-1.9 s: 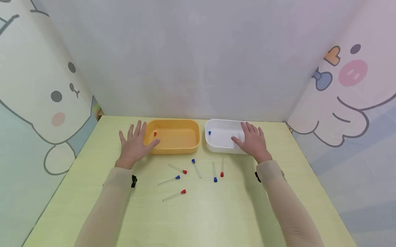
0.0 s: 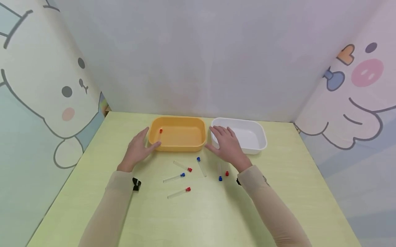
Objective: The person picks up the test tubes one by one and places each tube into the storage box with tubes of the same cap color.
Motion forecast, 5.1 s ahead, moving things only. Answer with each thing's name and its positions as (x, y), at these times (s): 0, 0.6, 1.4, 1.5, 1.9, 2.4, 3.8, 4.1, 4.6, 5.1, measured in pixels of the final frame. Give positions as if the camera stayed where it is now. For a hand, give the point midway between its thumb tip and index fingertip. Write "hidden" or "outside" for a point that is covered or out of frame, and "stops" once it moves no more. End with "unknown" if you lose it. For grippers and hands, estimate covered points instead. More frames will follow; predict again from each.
red-capped test tube: (183, 166) (183, 166) (183, 166) (183, 166) (183, 166) (183, 165) (185, 157) (186, 154) (190, 146) (194, 146)
right hand: (208, 137) (201, 142) (189, 161) (189, 163) (187, 168) (189, 173) (189, 161) (190, 156) (192, 147) (194, 143)

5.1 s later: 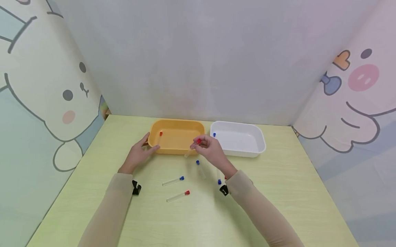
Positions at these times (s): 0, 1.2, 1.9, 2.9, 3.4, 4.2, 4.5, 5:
red-capped test tube: (192, 149) (192, 145) (188, 139) (179, 129) (173, 131) (169, 136) (169, 139) (169, 140)
right hand: (193, 145) (190, 144) (186, 140) (176, 129) (169, 131) (166, 137) (165, 140) (165, 141)

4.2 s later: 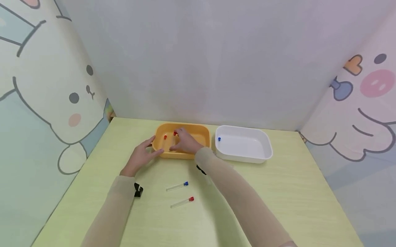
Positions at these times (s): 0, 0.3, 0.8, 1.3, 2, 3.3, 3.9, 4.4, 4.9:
right hand: (170, 141) (169, 144) (169, 144) (170, 144) (170, 142) (186, 137) (194, 144) (194, 163) (191, 181)

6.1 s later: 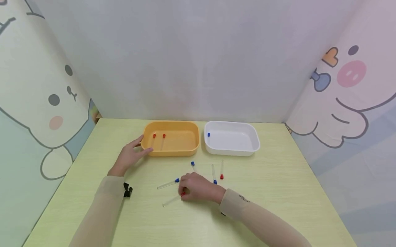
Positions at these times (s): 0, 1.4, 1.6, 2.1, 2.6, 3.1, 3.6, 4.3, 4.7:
red-capped test tube: (174, 199) (176, 181) (179, 183) (183, 173) (187, 159) (187, 153) stops
right hand: (180, 200) (183, 183) (184, 182) (185, 171) (184, 158) (186, 153) stops

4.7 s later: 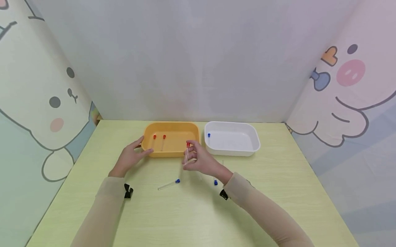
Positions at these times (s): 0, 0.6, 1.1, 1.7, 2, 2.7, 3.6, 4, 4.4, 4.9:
red-capped test tube: (186, 154) (187, 142) (183, 132) (180, 130) (179, 133) (175, 138) (175, 142) stops
right hand: (184, 155) (183, 142) (180, 132) (177, 130) (177, 132) (172, 139) (171, 144) (171, 143) (171, 143) (173, 141)

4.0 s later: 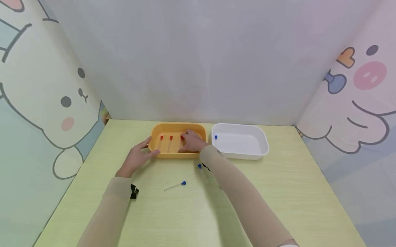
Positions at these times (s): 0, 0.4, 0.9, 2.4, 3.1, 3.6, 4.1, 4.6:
right hand: (177, 144) (178, 144) (180, 142) (214, 140) (226, 160) (230, 177) (231, 181) (232, 179)

